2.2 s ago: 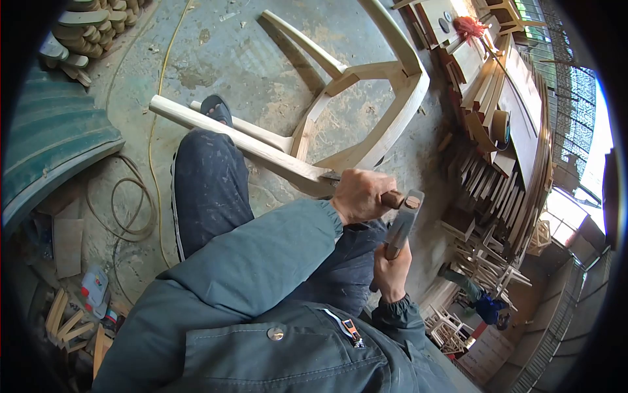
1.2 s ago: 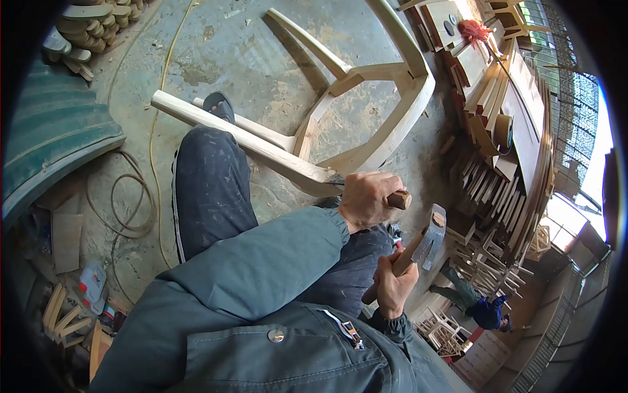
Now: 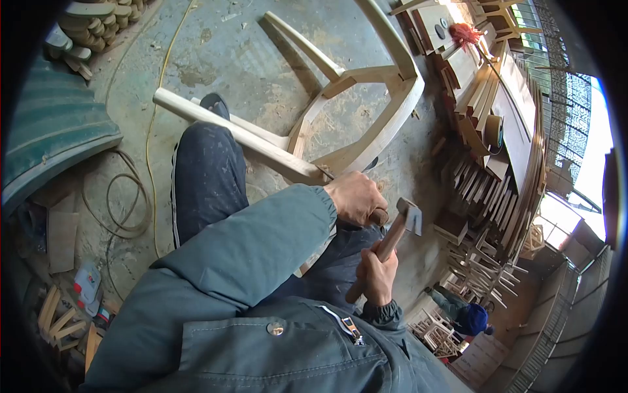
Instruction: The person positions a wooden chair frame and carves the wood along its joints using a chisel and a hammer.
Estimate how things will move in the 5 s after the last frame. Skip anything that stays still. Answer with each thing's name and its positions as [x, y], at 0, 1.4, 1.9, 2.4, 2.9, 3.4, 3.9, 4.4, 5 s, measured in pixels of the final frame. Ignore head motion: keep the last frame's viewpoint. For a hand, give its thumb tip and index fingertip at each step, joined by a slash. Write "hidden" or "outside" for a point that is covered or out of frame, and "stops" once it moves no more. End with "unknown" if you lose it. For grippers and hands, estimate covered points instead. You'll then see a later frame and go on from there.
wood-handled chisel: [355, 197] [360, 182] [360, 175] [358, 197] [362, 189] [361, 187] [369, 197] [361, 184] [360, 184]
wood-handled claw hammer: [388, 244] [393, 232] [405, 234] [406, 240] [394, 246] [407, 237] [404, 246] [408, 245] [439, 247]
left hand: [380, 218]/[373, 210] [391, 187]/[385, 182] [388, 177]/[383, 173] [380, 216]/[378, 209] [392, 193]/[388, 187] [392, 192]/[386, 186] [396, 205]/[395, 199] [391, 188]/[390, 181] [388, 188]/[386, 182]
right hand: [366, 249]/[373, 250] [382, 235]/[388, 234] [386, 233]/[392, 234] [383, 239]/[389, 240] [369, 251]/[379, 250] [390, 242]/[397, 241] [380, 251]/[387, 251] [384, 249]/[392, 248] [407, 238]/[412, 239]

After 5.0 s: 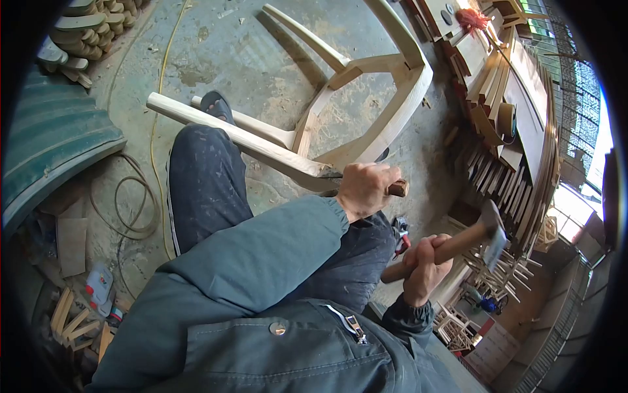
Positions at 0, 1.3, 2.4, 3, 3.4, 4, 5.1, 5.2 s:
light wooden chair frame: [391, 123] [391, 123] [371, 134] [359, 123] [351, 111] [359, 114] [409, 101] [418, 95]
wood-handled chisel: [366, 182] [372, 183] [350, 162] [358, 143] [323, 159] [307, 165] [387, 104] [396, 96]
wood-handled claw hammer: [450, 250] [418, 248] [369, 260] [373, 259] [374, 258] [372, 256] [373, 249] [371, 247]
left hand: [396, 185]/[393, 180] [405, 186]/[398, 181] [386, 158]/[370, 147] [377, 154]/[366, 138] [326, 174]/[330, 153] [316, 176]/[341, 159] [396, 114]/[394, 98] [400, 111]/[395, 93]
right hand: [416, 239]/[422, 240] [395, 250]/[403, 249] [365, 256]/[363, 259] [372, 253]/[370, 255] [373, 250]/[372, 255] [370, 250]/[369, 253] [372, 241]/[370, 244] [369, 240]/[368, 243]

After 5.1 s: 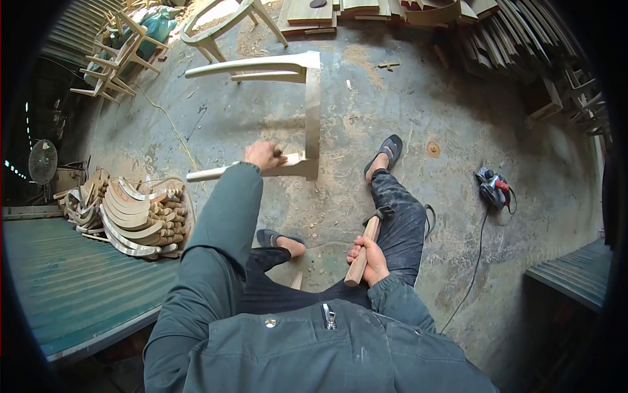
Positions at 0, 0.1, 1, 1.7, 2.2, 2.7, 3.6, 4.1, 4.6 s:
light wooden chair frame: [312, 116] [314, 103] [299, 123] [310, 183] [304, 185] stops
wood-handled chisel: [273, 154] [274, 143] [271, 171] [270, 243] [263, 244] [317, 247] [304, 230] [307, 231] [313, 234]
wood-handled claw hammer: [366, 245] [364, 244] [359, 238] [353, 254] [346, 254] [393, 275] [387, 259] [387, 247] [364, 243]
left hand: [285, 150]/[275, 144] [286, 145]/[276, 139] [275, 185]/[278, 174] [273, 256]/[276, 245] [278, 245]/[264, 237] [342, 246]/[339, 237] [324, 213]/[311, 215] [324, 216]/[314, 216] [332, 220]/[322, 220]
right hand: [357, 239]/[359, 242] [354, 240]/[357, 243] [348, 237]/[350, 240] [343, 252]/[346, 255] [338, 252]/[341, 255] [377, 279]/[386, 263] [360, 258]/[374, 241] [362, 245]/[367, 241] [364, 253]/[366, 249]

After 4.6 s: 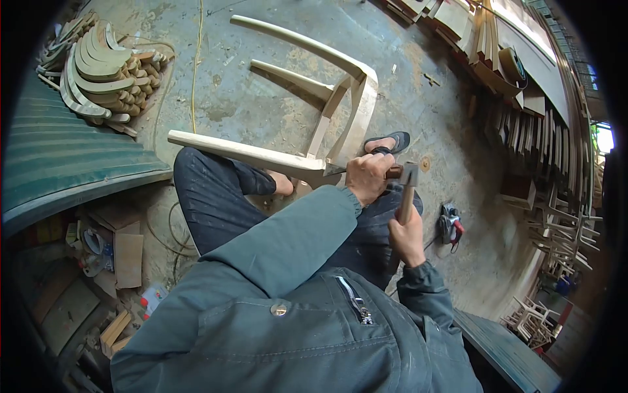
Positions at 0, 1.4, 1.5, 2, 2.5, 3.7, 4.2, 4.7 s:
wood-handled chisel: [366, 172] [367, 171] [364, 166] [361, 157] [362, 162] [360, 164] [350, 162] [368, 168]
wood-handled claw hammer: [405, 206] [415, 231] [414, 227] [439, 196] [468, 205] [453, 208] [394, 204] [425, 225]
left hand: [395, 169]/[390, 164] [396, 175]/[395, 170] [396, 168]/[392, 159] [392, 148]/[381, 145] [393, 156]/[382, 155] [392, 162]/[379, 162] [383, 169]/[375, 166] [399, 174]/[393, 165]
right hand: [400, 215]/[404, 213] [397, 236]/[405, 232] [395, 234]/[403, 229] [419, 202]/[429, 200] [445, 204]/[452, 203] [422, 209]/[430, 209] [391, 215]/[396, 214] [406, 227]/[415, 226]

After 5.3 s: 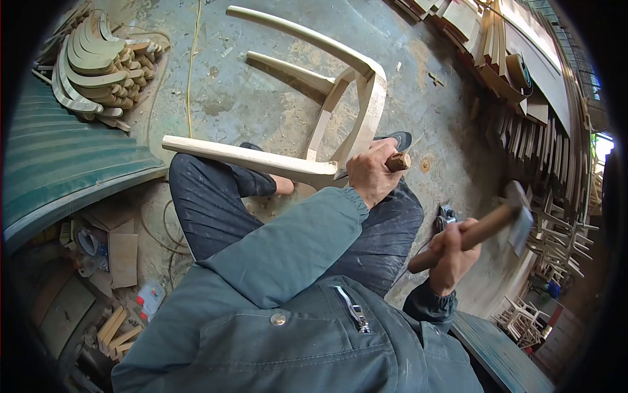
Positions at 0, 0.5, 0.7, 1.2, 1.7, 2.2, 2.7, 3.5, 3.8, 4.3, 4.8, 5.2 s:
wood-handled chisel: [374, 168] [375, 174] [372, 174] [371, 181] [368, 182] [366, 232] [374, 197] [370, 160] [372, 160] [370, 167] [365, 167] [365, 145]
wood-handled claw hammer: [476, 234] [452, 225] [431, 216] [415, 223] [405, 231] [404, 272] [407, 236] [417, 192] [439, 196] [477, 214] [406, 213] [421, 197]
left hand: [404, 165]/[395, 153] [406, 170]/[397, 168] [404, 168]/[395, 164] [398, 180]/[392, 177] [393, 189]/[389, 185] [370, 242]/[374, 224] [390, 209]/[401, 195] [398, 161]/[391, 151] [398, 167]/[393, 154] [397, 172]/[393, 164] [395, 169]/[388, 163] [394, 140]/[386, 132]
right hand: [450, 226]/[457, 227] [423, 221]/[428, 221] [416, 228]/[423, 223] [403, 231]/[408, 227] [386, 243]/[393, 239] [379, 277]/[392, 267] [394, 249]/[400, 241] [394, 204]/[403, 200] [414, 200]/[421, 201] [437, 208]/[441, 212] [394, 219]/[399, 217] [399, 206]/[406, 205]

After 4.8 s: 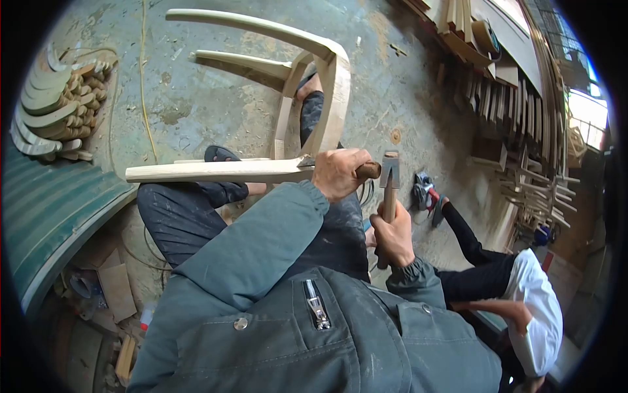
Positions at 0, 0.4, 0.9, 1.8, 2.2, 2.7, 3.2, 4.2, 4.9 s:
wood-handled chisel: [341, 167] [338, 144] [336, 145] [351, 183] [341, 156] [340, 162] [350, 155] [339, 149] [338, 150]
wood-handled claw hammer: [388, 204] [401, 188] [419, 163] [399, 191] [407, 190] [444, 200] [455, 196] [396, 178] [412, 176]
left hand: [372, 164]/[364, 160] [368, 135]/[359, 127] [366, 138]/[356, 129] [378, 196]/[374, 187] [371, 154]/[363, 148] [370, 164]/[366, 157] [382, 158]/[378, 147] [364, 141]/[359, 137] [361, 140]/[357, 139]
right hand: [375, 212]/[381, 209] [379, 199]/[387, 197] [397, 170]/[406, 171] [375, 205]/[379, 204] [386, 203]/[394, 201] [420, 192]/[427, 192] [436, 192]/[443, 191] [398, 188]/[404, 184] [389, 196]/[394, 193]

